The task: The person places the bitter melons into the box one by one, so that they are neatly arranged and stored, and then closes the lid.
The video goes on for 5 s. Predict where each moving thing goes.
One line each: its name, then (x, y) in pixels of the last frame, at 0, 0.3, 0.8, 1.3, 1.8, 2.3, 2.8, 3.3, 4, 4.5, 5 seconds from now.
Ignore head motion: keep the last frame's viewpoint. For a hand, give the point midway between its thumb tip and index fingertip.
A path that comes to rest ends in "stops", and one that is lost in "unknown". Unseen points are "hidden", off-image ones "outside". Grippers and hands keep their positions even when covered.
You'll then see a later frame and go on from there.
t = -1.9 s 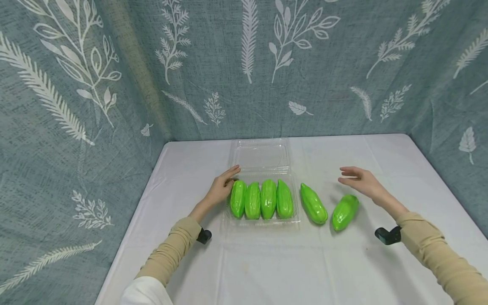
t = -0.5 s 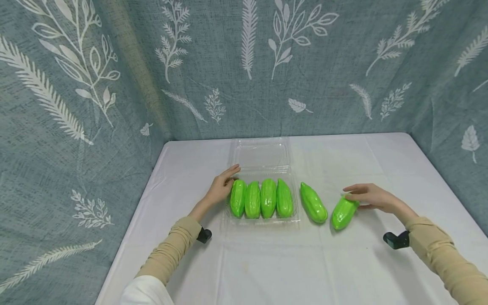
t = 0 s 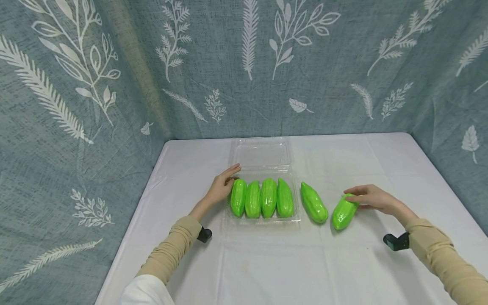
green bitter melon: (345, 212) (345, 211) (345, 211) (343, 208) (343, 198) (342, 194) (332, 190) (317, 186) (299, 187) (286, 188) (273, 187)
right hand: (331, 194) (331, 194) (332, 193) (331, 188) (333, 180) (333, 176) (323, 173) (309, 170) (291, 169) (277, 169) (266, 168)

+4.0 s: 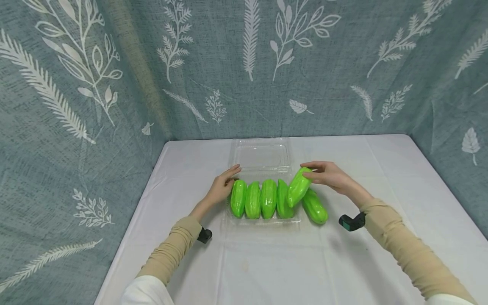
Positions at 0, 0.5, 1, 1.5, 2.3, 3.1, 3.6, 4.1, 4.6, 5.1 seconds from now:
green bitter melon: (299, 187) (286, 188) (273, 187) (261, 188) (249, 192) (242, 195) (241, 197) (243, 195) stops
right hand: (291, 170) (277, 170) (266, 169) (254, 170) (240, 173) (232, 175) (231, 176) (235, 174) stops

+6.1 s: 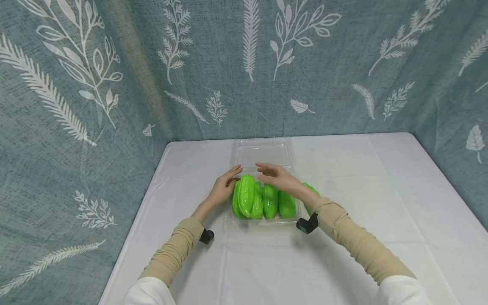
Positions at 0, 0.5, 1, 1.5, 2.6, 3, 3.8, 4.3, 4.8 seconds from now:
green bitter melon with pointed tip: (312, 194) (312, 194) (312, 194) (312, 194) (312, 194) (312, 194) (318, 211) (319, 211) (322, 210)
right hand: (247, 170) (261, 166) (277, 162) (291, 159) (307, 175) (301, 183) (298, 195) stops

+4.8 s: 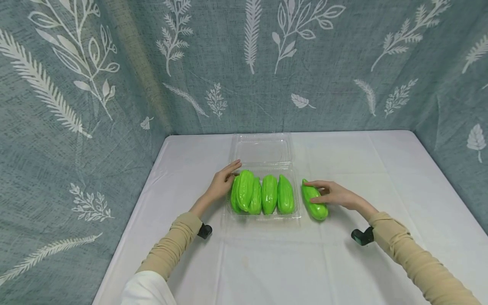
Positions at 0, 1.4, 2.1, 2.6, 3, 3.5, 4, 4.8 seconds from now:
green bitter melon with pointed tip: (314, 200) (320, 187) (323, 178) (315, 177) (309, 177) (299, 177) (288, 178) (282, 182)
right hand: (296, 191) (303, 177) (307, 168) (299, 168) (294, 168) (284, 167) (275, 167) (268, 172)

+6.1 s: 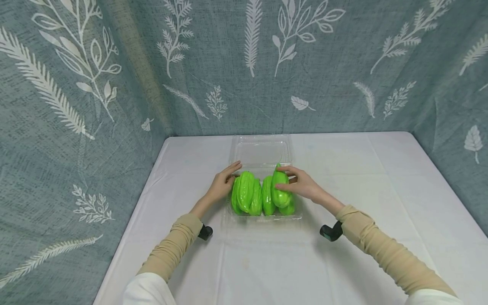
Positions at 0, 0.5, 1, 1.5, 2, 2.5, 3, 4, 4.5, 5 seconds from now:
left hand: (229, 170) (229, 170) (229, 170) (229, 169) (225, 164) (216, 158) (218, 159) (221, 157) (220, 173) (227, 177)
right hand: (266, 177) (263, 179) (263, 178) (264, 177) (271, 168) (289, 151) (288, 157) (289, 152) (287, 168) (287, 172)

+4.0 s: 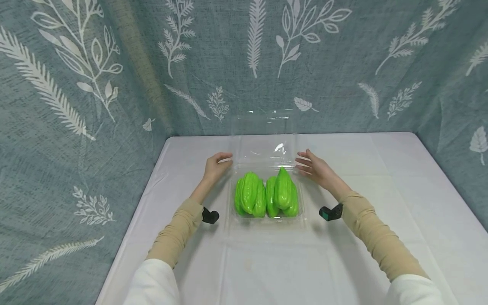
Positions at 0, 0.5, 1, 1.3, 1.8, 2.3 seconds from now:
green bitter melon: (249, 192) (249, 192) (253, 193) (261, 181) (267, 174) (266, 174)
green bitter melon with pointed tip: (284, 190) (284, 190) (286, 190) (293, 179) (300, 173) (299, 174)
clear plastic box with hinged lid: (266, 189) (268, 195) (270, 195) (277, 183) (282, 176) (281, 177)
left hand: (223, 158) (222, 174) (229, 179) (236, 169) (242, 161) (233, 174)
right hand: (292, 153) (290, 170) (290, 173) (298, 163) (310, 185) (306, 200)

